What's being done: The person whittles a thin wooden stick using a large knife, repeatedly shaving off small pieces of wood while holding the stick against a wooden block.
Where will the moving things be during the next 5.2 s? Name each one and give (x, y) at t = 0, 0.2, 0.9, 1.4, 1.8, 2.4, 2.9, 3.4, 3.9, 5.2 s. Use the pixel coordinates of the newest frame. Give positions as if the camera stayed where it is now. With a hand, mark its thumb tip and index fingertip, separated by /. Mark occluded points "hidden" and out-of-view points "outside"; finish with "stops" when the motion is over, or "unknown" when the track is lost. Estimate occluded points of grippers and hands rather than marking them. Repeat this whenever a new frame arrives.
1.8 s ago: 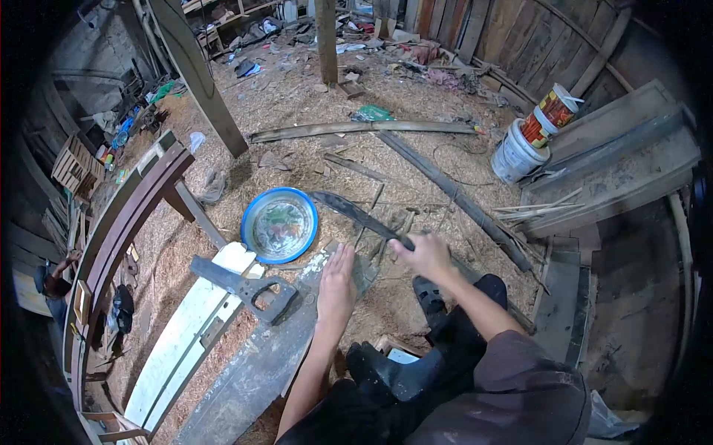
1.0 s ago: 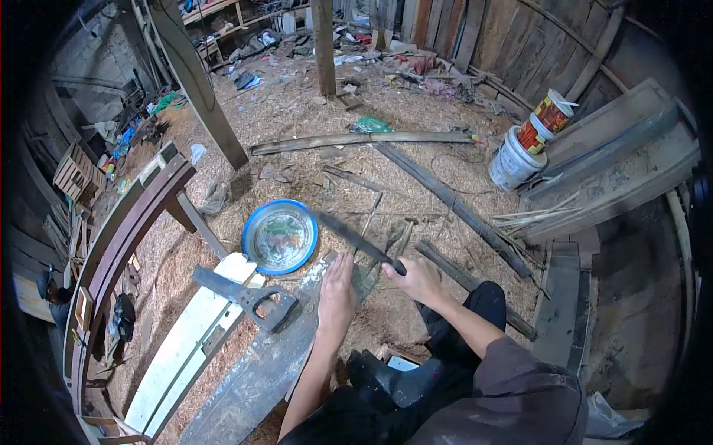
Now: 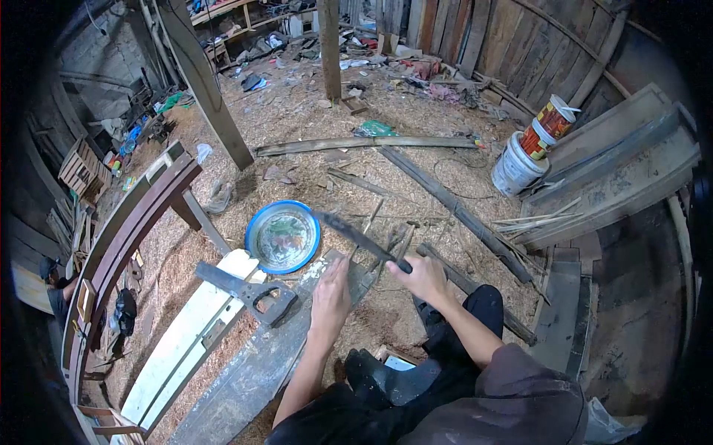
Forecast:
large knife with black handle: (368, 244) (356, 255) (359, 259) (361, 236) (364, 227) (368, 238) (368, 225) (375, 226) (375, 224) (385, 217)
right hand: (389, 264)/(409, 271) (382, 279)/(404, 284) (378, 281)/(401, 285) (382, 256)/(405, 262) (384, 247)/(405, 252) (392, 259)/(415, 264) (389, 253)/(408, 262) (394, 258)/(416, 258) (395, 255)/(413, 263) (407, 248)/(413, 233)

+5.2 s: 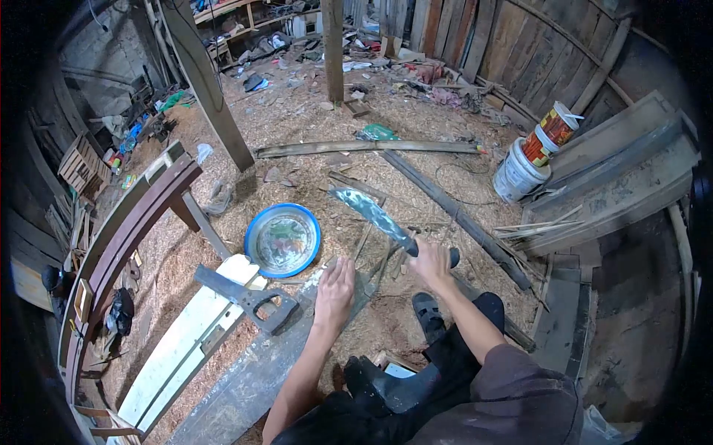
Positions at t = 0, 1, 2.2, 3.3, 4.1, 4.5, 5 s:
large knife with black handle: (388, 225) (368, 278) (359, 254) (363, 256) (380, 233) (375, 228) (372, 262)
left hand: (346, 283)/(348, 259) (354, 296)/(342, 275) (348, 293)/(343, 278) stops
right hand: (410, 257)/(416, 241) (401, 317)/(411, 308) (379, 280)/(400, 277) (379, 268)/(400, 266) (396, 248)/(412, 251) (390, 247)/(408, 244) (395, 297)/(404, 303)

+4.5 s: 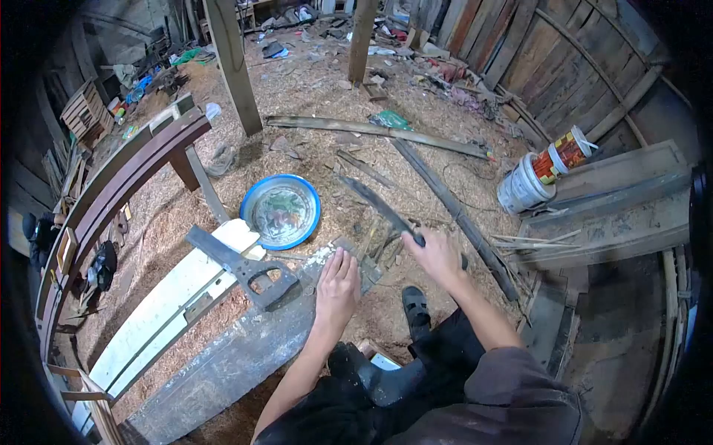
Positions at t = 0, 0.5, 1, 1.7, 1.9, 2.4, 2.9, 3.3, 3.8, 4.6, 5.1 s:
large knife with black handle: (390, 214) (383, 248) (377, 268) (357, 258) (355, 257) (348, 260) (361, 255) (357, 252) (367, 258) (372, 256) (390, 245)
thin wooden stick: hidden (277, 380) (289, 308) (281, 309) (286, 310) (288, 311) stops
left hand: (355, 271)/(351, 258) (356, 273)/(353, 259) (347, 276)/(346, 262) (338, 278)/(343, 263) (338, 280)/(343, 263) (340, 277)/(342, 262) (342, 276)/(344, 262) (343, 275)/(344, 263) stops
right hand: (403, 235)/(420, 235) (402, 287)/(407, 294) (397, 305)/(408, 309) (382, 294)/(397, 293) (379, 288)/(395, 289) (373, 292)/(391, 293) (382, 281)/(399, 288) (380, 285)/(397, 291) (387, 284)/(402, 292) (390, 295)/(404, 292) (402, 285)/(415, 293)

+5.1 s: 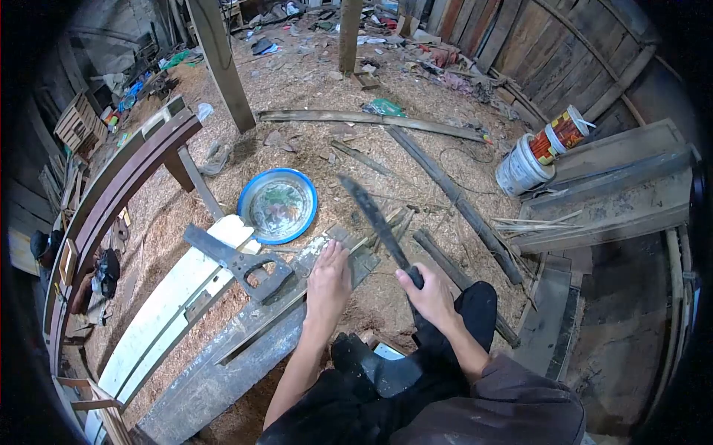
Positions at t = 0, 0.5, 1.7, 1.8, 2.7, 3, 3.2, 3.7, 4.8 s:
large knife with black handle: (384, 231) (349, 255) (369, 233) (368, 243) (370, 240) (370, 247) (381, 230) (389, 225) (409, 212)
right hand: (399, 271)/(414, 279) (377, 290)/(397, 291) (389, 273)/(407, 276) (391, 274)/(410, 273) (399, 269)/(415, 269) (401, 269)/(416, 265) (404, 260)/(416, 264) (406, 258)/(424, 261) (415, 249)/(429, 255)

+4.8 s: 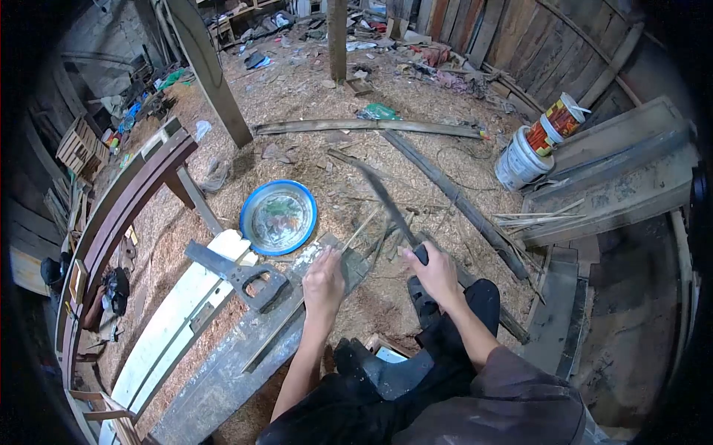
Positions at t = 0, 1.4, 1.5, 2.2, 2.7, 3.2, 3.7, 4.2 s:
large knife with black handle: (397, 216) (347, 237) (346, 241) (355, 219) (343, 244) (356, 199) (344, 226) (368, 214)
right hand: (405, 252)/(420, 257) (390, 273)/(391, 264) (390, 276)/(392, 270) (392, 256)/(393, 251) (389, 261)/(392, 256) (380, 240)/(383, 238) (383, 251)/(382, 247) (397, 249)/(402, 247)

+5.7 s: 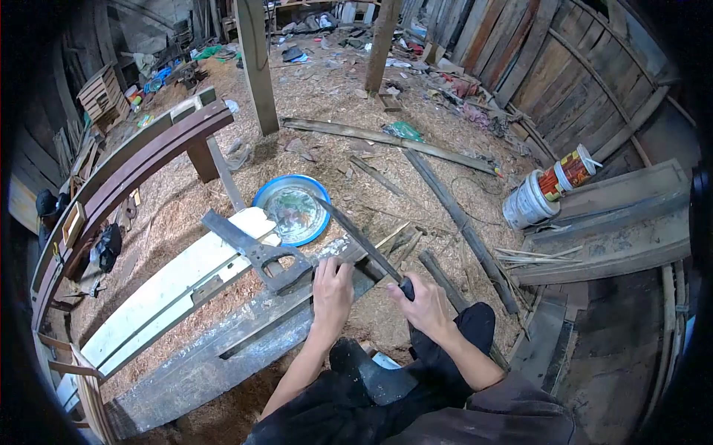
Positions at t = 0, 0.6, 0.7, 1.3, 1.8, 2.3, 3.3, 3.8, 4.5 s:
large knife with black handle: (368, 247) (363, 248) (367, 244) (361, 252) (355, 261) (374, 246) (378, 245) (374, 251) (375, 256)
thin wooden stick: (294, 309) (297, 311) (299, 311) (303, 314) (305, 315) (308, 319) (310, 318) (311, 316) (272, 373)
left hand: (346, 276)/(349, 267) (344, 273)/(346, 269) (346, 272)/(347, 269) (347, 273)/(348, 267) (348, 267)/(347, 265) (350, 275)/(355, 265) (352, 279)/(356, 262) (353, 275)/(355, 262) (363, 272)/(363, 266)
right hand: (389, 288)/(405, 280) (392, 282)/(405, 283) (397, 278)/(412, 279) (391, 284)/(404, 279) (390, 284)/(406, 285) (396, 274)/(416, 277) (401, 273)/(416, 278) (404, 279)/(416, 279) (405, 282)/(419, 287)

